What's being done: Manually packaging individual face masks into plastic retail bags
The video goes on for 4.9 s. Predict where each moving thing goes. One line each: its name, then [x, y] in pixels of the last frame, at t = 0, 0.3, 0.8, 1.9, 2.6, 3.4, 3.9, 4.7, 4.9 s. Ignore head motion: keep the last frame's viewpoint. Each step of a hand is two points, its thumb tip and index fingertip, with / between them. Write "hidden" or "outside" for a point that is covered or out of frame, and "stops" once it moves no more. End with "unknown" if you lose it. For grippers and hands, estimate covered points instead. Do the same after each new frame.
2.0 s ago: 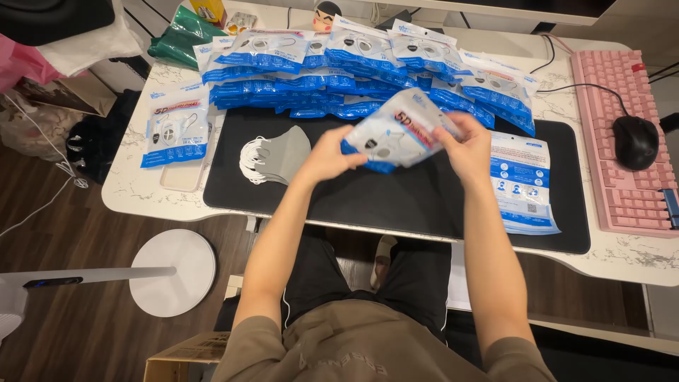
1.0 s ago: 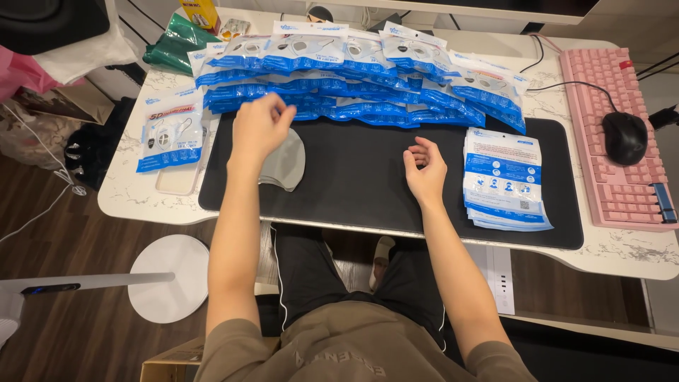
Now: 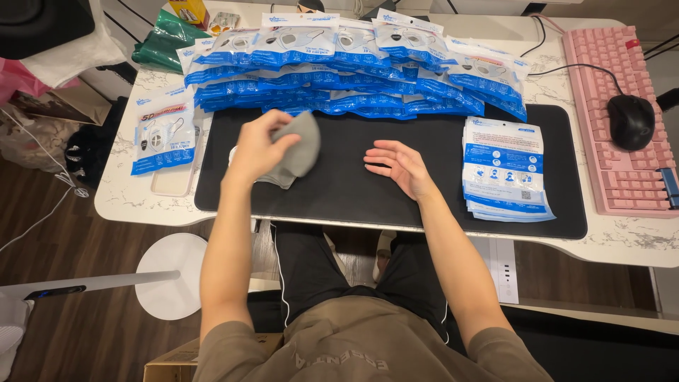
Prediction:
grey folded face mask: [295, 146] [375, 160] [386, 162] [387, 169] [382, 163] [383, 163] hidden hidden hidden
grey folded face mask: hidden [275, 155] [275, 155] [281, 153] [281, 155] [313, 152] [385, 162] stops
left hand: [299, 138]/[293, 121] [380, 152]/[374, 133] [389, 154]/[379, 134] [269, 129]/[265, 128] [275, 135]/[271, 130] [306, 132]/[303, 125] [384, 140]/[384, 133] [357, 126]/[357, 120] [295, 118]/[294, 115]
right hand: [398, 154]/[376, 144] [404, 146]/[377, 144] [393, 146]/[379, 146] [397, 161]/[385, 155] [383, 155]/[373, 142] [387, 143]/[371, 138] [393, 147]/[382, 138] [385, 149]/[380, 137] [386, 147]/[380, 136]

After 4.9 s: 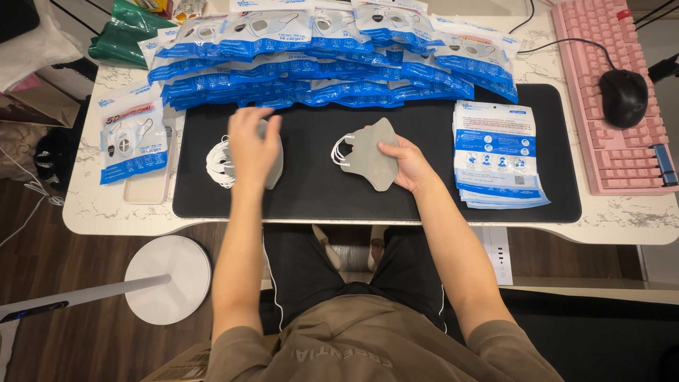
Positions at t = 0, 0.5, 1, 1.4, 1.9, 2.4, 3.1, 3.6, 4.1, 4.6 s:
grey folded face mask: [267, 157] [265, 153] [265, 152] [264, 152] [264, 153] [264, 155] [347, 154] [377, 152] stops
left hand: [275, 116]/[273, 113] [254, 132]/[251, 131] [254, 132]/[251, 131] [254, 132]/[251, 132] [256, 134]/[252, 132] [256, 136]/[249, 134] [340, 129]/[345, 119] [373, 127]/[375, 123] [375, 131]/[372, 127] [377, 135]/[370, 129]
right hand: [374, 142]/[368, 131] [376, 141]/[368, 129] [380, 137]/[371, 130] [381, 137]/[372, 134] [382, 137]/[373, 134] [380, 146]/[372, 135] [381, 141]/[371, 134] [390, 127]/[372, 126] [377, 148]/[370, 136] [378, 148]/[371, 137]

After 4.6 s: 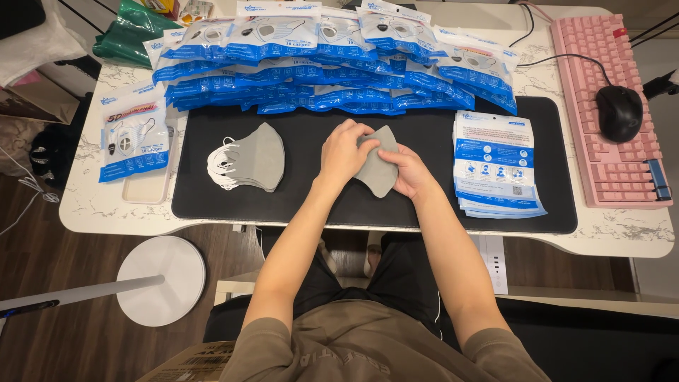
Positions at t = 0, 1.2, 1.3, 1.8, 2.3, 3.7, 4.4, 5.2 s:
grey folded face mask: [259, 157] [266, 156] [266, 157] [266, 156] [268, 156] [379, 161] stops
left hand: [378, 141]/[372, 135] [255, 136]/[252, 134] [256, 135]/[253, 133] [256, 136]/[254, 136] [251, 134]/[250, 138] [371, 138]/[374, 133] [276, 127]/[274, 123] [258, 138]/[252, 136]

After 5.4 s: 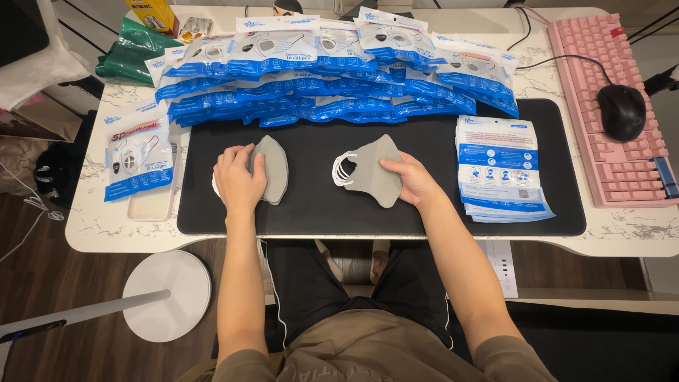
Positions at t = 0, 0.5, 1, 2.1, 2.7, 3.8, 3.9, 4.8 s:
grey folded face mask: [377, 170] [377, 170] [377, 170] [391, 172] hidden hidden hidden hidden
grey folded face mask: [269, 170] [269, 170] [269, 170] [367, 170] [385, 171] [377, 170] stops
left hand: [258, 153]/[254, 149] [262, 153]/[254, 149] [263, 153]/[252, 147] [366, 149]/[370, 141] [377, 150]/[375, 143] [267, 145]/[264, 141] [257, 151]/[255, 146] [259, 153]/[254, 149]

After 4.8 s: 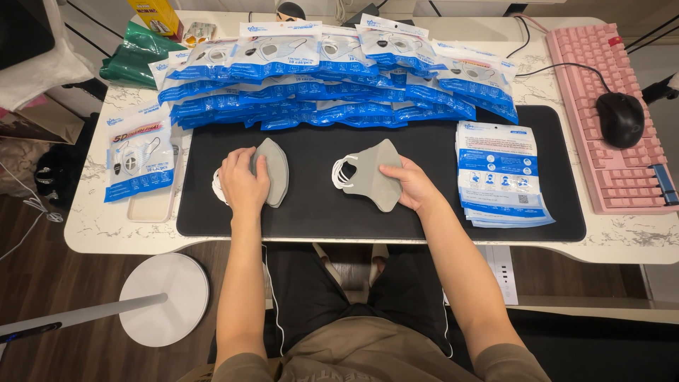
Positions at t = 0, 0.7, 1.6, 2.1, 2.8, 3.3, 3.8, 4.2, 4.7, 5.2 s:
grey folded face mask: [271, 172] [270, 172] [357, 173] [386, 175] [386, 175] [379, 175] stops
left hand: [260, 156]/[255, 152] [260, 159]/[252, 154] [350, 142]/[354, 138] [380, 148]/[382, 146] [380, 152]/[378, 148] [299, 136]/[295, 134] [265, 153]/[263, 149] [262, 155]/[259, 150] [262, 155]/[256, 148] [261, 156]/[253, 150]
right hand: [378, 168]/[372, 156] [378, 168]/[373, 156] [382, 163]/[373, 154] [391, 147]/[377, 147] [376, 170]/[373, 156] [376, 170]/[373, 156] [377, 168]/[373, 156] [381, 167]/[374, 156] stops

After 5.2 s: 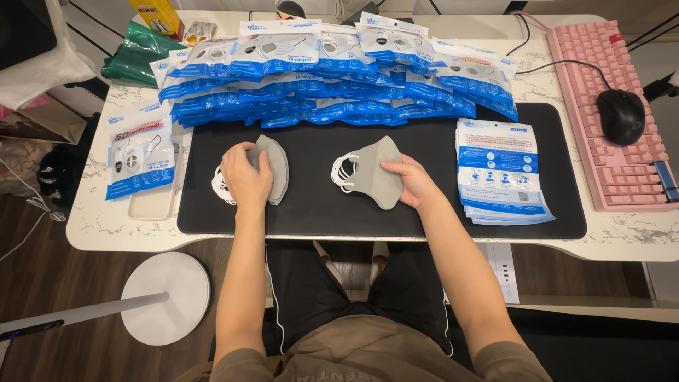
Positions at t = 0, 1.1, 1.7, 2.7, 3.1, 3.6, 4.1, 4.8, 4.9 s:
grey folded face mask: [269, 169] [385, 171] [387, 169] [378, 171] stops
grey folded face mask: hidden [266, 171] [266, 171] [266, 171] [270, 170] [270, 168] [269, 167] [278, 158] [301, 161]
left hand: [261, 154]/[253, 148] [376, 146]/[377, 141] [376, 147]/[376, 143] [256, 145]/[255, 141] [259, 151]/[255, 148] [260, 150]/[254, 148] [260, 152]/[253, 149] [266, 148]/[266, 146] [290, 147]/[290, 143]

